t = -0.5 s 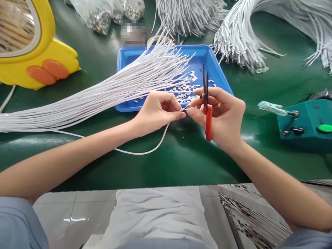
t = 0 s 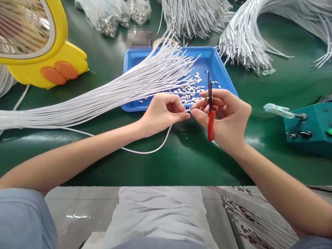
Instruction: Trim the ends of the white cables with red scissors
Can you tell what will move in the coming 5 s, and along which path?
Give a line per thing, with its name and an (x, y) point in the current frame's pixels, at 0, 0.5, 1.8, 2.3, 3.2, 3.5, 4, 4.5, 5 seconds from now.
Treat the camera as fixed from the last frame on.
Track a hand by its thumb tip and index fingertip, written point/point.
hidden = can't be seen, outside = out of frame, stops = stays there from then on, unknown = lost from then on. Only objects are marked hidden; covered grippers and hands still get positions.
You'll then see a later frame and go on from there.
red-handled scissors: (211, 109) (217, 102) (244, 82) (245, 84) (225, 98) (222, 101) (216, 102) (215, 104) (214, 105)
white cable: (139, 152) (142, 155) (145, 166) stops
white cable: hidden hidden (131, 98) (137, 107) (139, 145) (140, 151) (137, 149) (142, 150) (143, 151)
left hand: (193, 117)/(182, 116) (204, 130)/(193, 125) (149, 85)/(149, 91) (188, 96)/(184, 102) (198, 121)/(194, 119) (206, 120)/(194, 119) (192, 104)/(186, 109) (197, 113)/(190, 117) (201, 120)/(189, 119)
right hand: (189, 112)/(199, 98) (200, 103)/(205, 91) (227, 80)/(239, 68) (225, 81)/(237, 69) (199, 105)/(210, 90) (196, 108)/(208, 90) (196, 106)/(204, 92) (193, 108)/(201, 94) (193, 110)/(199, 96)

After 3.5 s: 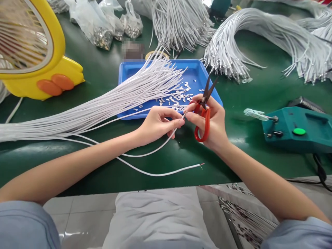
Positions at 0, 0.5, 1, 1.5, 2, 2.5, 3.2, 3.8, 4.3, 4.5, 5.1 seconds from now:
red-handled scissors: (204, 109) (200, 110) (199, 111) (198, 112) (197, 114) (197, 114) (196, 114) (197, 114) (197, 112) (195, 114) (193, 116)
left hand: (192, 126)/(183, 125) (180, 112)/(176, 116) (185, 120)/(180, 123) (188, 126)/(178, 125) (189, 131)/(181, 129) (185, 124)/(180, 131) (184, 123)/(182, 131) (184, 124)/(182, 130) (188, 134)/(178, 128) (187, 135)/(177, 128) (188, 132)/(172, 125)
right hand: (184, 115)/(192, 100) (184, 113)/(189, 101) (182, 115)/(187, 104) (181, 117)/(186, 105) (180, 120)/(186, 108) (180, 120)/(186, 108) (179, 120)/(185, 108) (181, 121)/(185, 108) (179, 121)/(184, 108) (177, 124)/(183, 108) (176, 123)/(182, 109)

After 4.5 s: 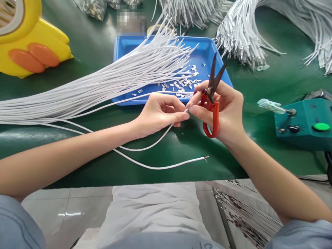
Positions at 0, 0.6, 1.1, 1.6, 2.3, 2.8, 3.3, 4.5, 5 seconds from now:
red-handled scissors: (211, 99) (208, 102) (208, 103) (197, 103) (194, 106) (206, 96) (223, 91) (216, 98) (215, 97)
white cable: (136, 150) (133, 148) (133, 150) (123, 143) (124, 143) (117, 141) (126, 155) (129, 151) (129, 154)
left hand: (199, 125)/(185, 116) (199, 121)/(178, 113) (196, 115)/(184, 113) (189, 89)/(186, 99) (188, 99)/(186, 104) (180, 79)/(180, 91) (198, 106)/(191, 112) (192, 111)/(186, 113) (190, 111)/(188, 119)
right hand: (187, 111)/(196, 90) (184, 111)/(195, 92) (183, 106)/(193, 93) (186, 106)/(187, 92) (185, 108)/(184, 95) (193, 96)/(195, 88) (197, 99)/(204, 86) (190, 105)/(194, 94) (191, 106)/(196, 89)

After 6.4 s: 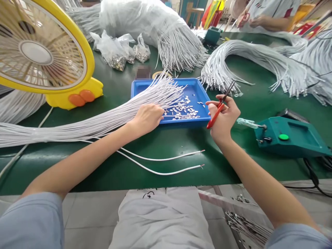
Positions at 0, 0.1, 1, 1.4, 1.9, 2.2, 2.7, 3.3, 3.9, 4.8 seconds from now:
red-handled scissors: (221, 106) (223, 106) (211, 114) (201, 117) (202, 118) (199, 119) (202, 117) (198, 120) (195, 123) (195, 123)
white cable: hidden hidden (149, 150) (150, 152) (150, 154) (150, 154) (151, 156) (152, 157) (151, 155) (152, 158)
left hand: (163, 114)/(159, 117) (161, 111)/(159, 115) (188, 128)/(186, 133) (186, 131)/(186, 129) (184, 133)/(184, 131) (184, 129)/(182, 131) (187, 128)/(185, 130) (187, 130)/(184, 133) (184, 118)/(182, 124) (188, 132)/(180, 135)
right hand: (210, 104)/(216, 97) (211, 104)/(217, 97) (196, 114)/(201, 106) (187, 120)/(191, 111) (187, 120)/(193, 112) (186, 122)/(189, 113) (187, 121)/(191, 113) (185, 123)/(189, 115) (182, 124)/(184, 116) (181, 128)/(187, 118)

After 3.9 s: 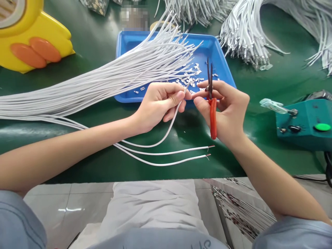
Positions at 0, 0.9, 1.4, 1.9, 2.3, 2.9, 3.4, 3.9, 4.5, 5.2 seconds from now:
red-handled scissors: (212, 101) (213, 100) (209, 100) (199, 106) (202, 106) (198, 106) (197, 107) (206, 99) (219, 97) (210, 109)
left hand: (196, 92)/(191, 101) (197, 115)/(185, 118) (189, 103)/(183, 113) (186, 93)/(185, 104) (190, 94)/(185, 107) (196, 92)/(189, 106) (196, 94)/(187, 107) (187, 81)/(185, 95) (201, 118)/(190, 115) (198, 117)/(183, 120)
right hand: (190, 102)/(194, 89) (188, 109)/(200, 92) (190, 103)/(195, 91) (187, 109)/(186, 100) (189, 107)/(189, 98) (188, 109)/(186, 99) (190, 109)/(184, 100) (194, 102)/(193, 95) (193, 104)/(200, 89) (189, 108)/(194, 98)

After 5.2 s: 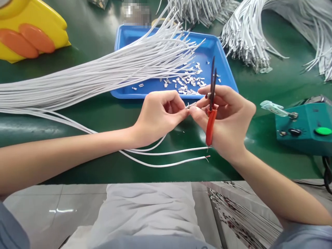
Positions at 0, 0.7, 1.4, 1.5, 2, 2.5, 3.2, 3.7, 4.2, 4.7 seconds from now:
red-handled scissors: (212, 108) (216, 99) (215, 98) (217, 96) (233, 81) (242, 75) (255, 73) (241, 81) (252, 80) (256, 81)
white cable: hidden hidden hidden hidden hidden hidden hidden (202, 95) (209, 92) (203, 93)
left hand: (199, 116)/(183, 119) (202, 109)/(190, 123) (191, 108)/(183, 111) (191, 108)/(184, 110) (190, 126)/(193, 125) (172, 113)/(169, 113) (153, 70)/(149, 73) (209, 103)/(195, 110) (211, 101)/(197, 112) (203, 98)/(195, 112)
right hand: (190, 107)/(196, 96) (192, 108)/(197, 89) (191, 104)/(195, 89) (195, 99)/(200, 84) (220, 77)/(227, 67) (232, 68)/(239, 57) (248, 63)/(252, 56) (238, 68)/(244, 60) (221, 83)/(230, 63) (226, 82)/(235, 63)

